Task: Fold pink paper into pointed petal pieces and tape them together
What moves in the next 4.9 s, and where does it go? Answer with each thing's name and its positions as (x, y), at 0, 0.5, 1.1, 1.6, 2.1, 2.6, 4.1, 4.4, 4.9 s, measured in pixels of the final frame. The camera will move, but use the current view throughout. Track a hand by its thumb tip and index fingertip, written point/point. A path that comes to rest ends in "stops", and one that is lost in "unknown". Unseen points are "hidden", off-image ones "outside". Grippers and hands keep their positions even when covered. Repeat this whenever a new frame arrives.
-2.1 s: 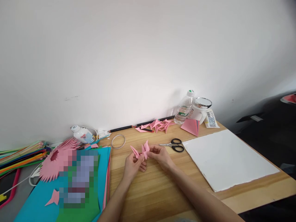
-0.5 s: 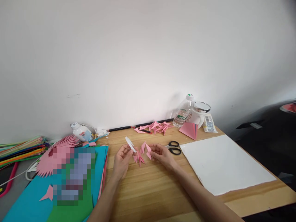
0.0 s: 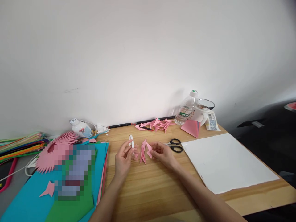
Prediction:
white tape roll: (132, 142) (133, 143) (132, 144) (134, 145) (139, 146) (143, 143) (129, 144) (133, 142) (138, 144)
folded pink paper petal: (149, 149) (150, 148) (153, 146) (151, 148) (153, 143) stops
left hand: (135, 148)/(132, 142) (137, 150)/(135, 147) (137, 151)/(136, 150) (137, 152)/(137, 148) (142, 155)/(141, 156) (141, 156)/(145, 153) (134, 153)/(138, 149) (135, 152)/(137, 148) (139, 153)/(143, 147)
right hand: (150, 152)/(148, 148) (152, 151)/(149, 146) (156, 149)/(152, 146) (152, 149)/(149, 147) (150, 153)/(148, 150) (151, 152)/(151, 151) (144, 165)/(143, 161) (147, 160)/(147, 156) (150, 152)/(152, 149)

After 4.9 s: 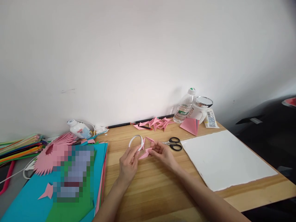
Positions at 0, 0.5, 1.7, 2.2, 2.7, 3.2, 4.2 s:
white tape roll: (136, 144) (139, 146) (142, 148) (142, 148) stops
left hand: (138, 153)/(142, 147) (141, 154)/(142, 145) (143, 157)/(147, 146) (144, 157)/(148, 147) stops

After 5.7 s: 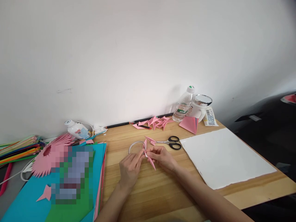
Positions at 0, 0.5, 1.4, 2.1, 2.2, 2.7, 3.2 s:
folded pink paper petal: (150, 160) (149, 160) (148, 160) (145, 157) (145, 156) (149, 161) (149, 160)

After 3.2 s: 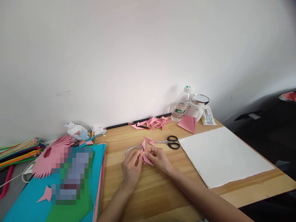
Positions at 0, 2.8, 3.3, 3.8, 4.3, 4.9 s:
white tape roll: (134, 152) (131, 148) (129, 147) (123, 146) (126, 144) (132, 144)
left hand: (141, 155)/(143, 154) (142, 153)/(132, 141) (140, 152)/(131, 141) (131, 151)/(126, 140) (131, 152)/(131, 145) (133, 154)/(133, 148)
right hand: (143, 152)/(145, 157) (142, 154)/(141, 157) (142, 157)/(143, 155) (148, 149)/(147, 149) (153, 146)/(152, 147) (151, 144)/(151, 146)

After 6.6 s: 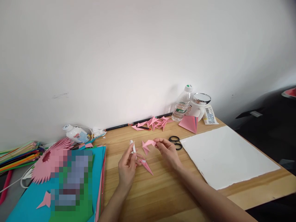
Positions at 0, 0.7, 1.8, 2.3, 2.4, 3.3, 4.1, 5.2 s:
white tape roll: (133, 148) (143, 148) (148, 142) (147, 145) (146, 145) (145, 150) stops
folded pink paper petal: (149, 144) (143, 164) (147, 160) (138, 156) (137, 155) (141, 158) stops
left hand: (136, 154)/(134, 143) (142, 160)/(149, 153) (146, 162)/(135, 146) (139, 153)/(138, 152) (139, 153)/(137, 151) (143, 157)/(142, 155) stops
right hand: (156, 142)/(154, 143) (148, 156)/(149, 153) (150, 153)/(149, 155) (155, 149)/(152, 138) (153, 150)/(150, 143) (147, 156)/(147, 158) stops

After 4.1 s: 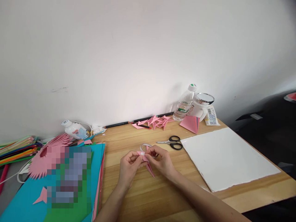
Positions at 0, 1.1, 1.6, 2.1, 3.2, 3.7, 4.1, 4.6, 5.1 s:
white tape roll: (146, 149) (147, 149) (147, 149) (147, 150) (145, 150) (149, 147) (145, 149) (151, 149) (155, 149)
folded pink paper petal: (142, 157) (143, 157) (143, 157) (143, 158) (145, 164) (146, 158) (137, 156) stops
left hand: (144, 156)/(143, 157) (145, 157)/(143, 156) (145, 157)/(143, 154) (143, 155)/(143, 156) (145, 156)/(141, 151) (147, 160)/(147, 151) (138, 156)/(139, 152) (138, 154)/(140, 153) (140, 154)/(141, 153)
right hand: (147, 155)/(148, 157) (147, 154)/(148, 158) (147, 155)/(148, 157) (147, 155)/(147, 157) (147, 156)/(146, 158) (149, 152)/(146, 152) (146, 156)/(144, 147) (149, 153)/(146, 156) (146, 155)/(147, 159)

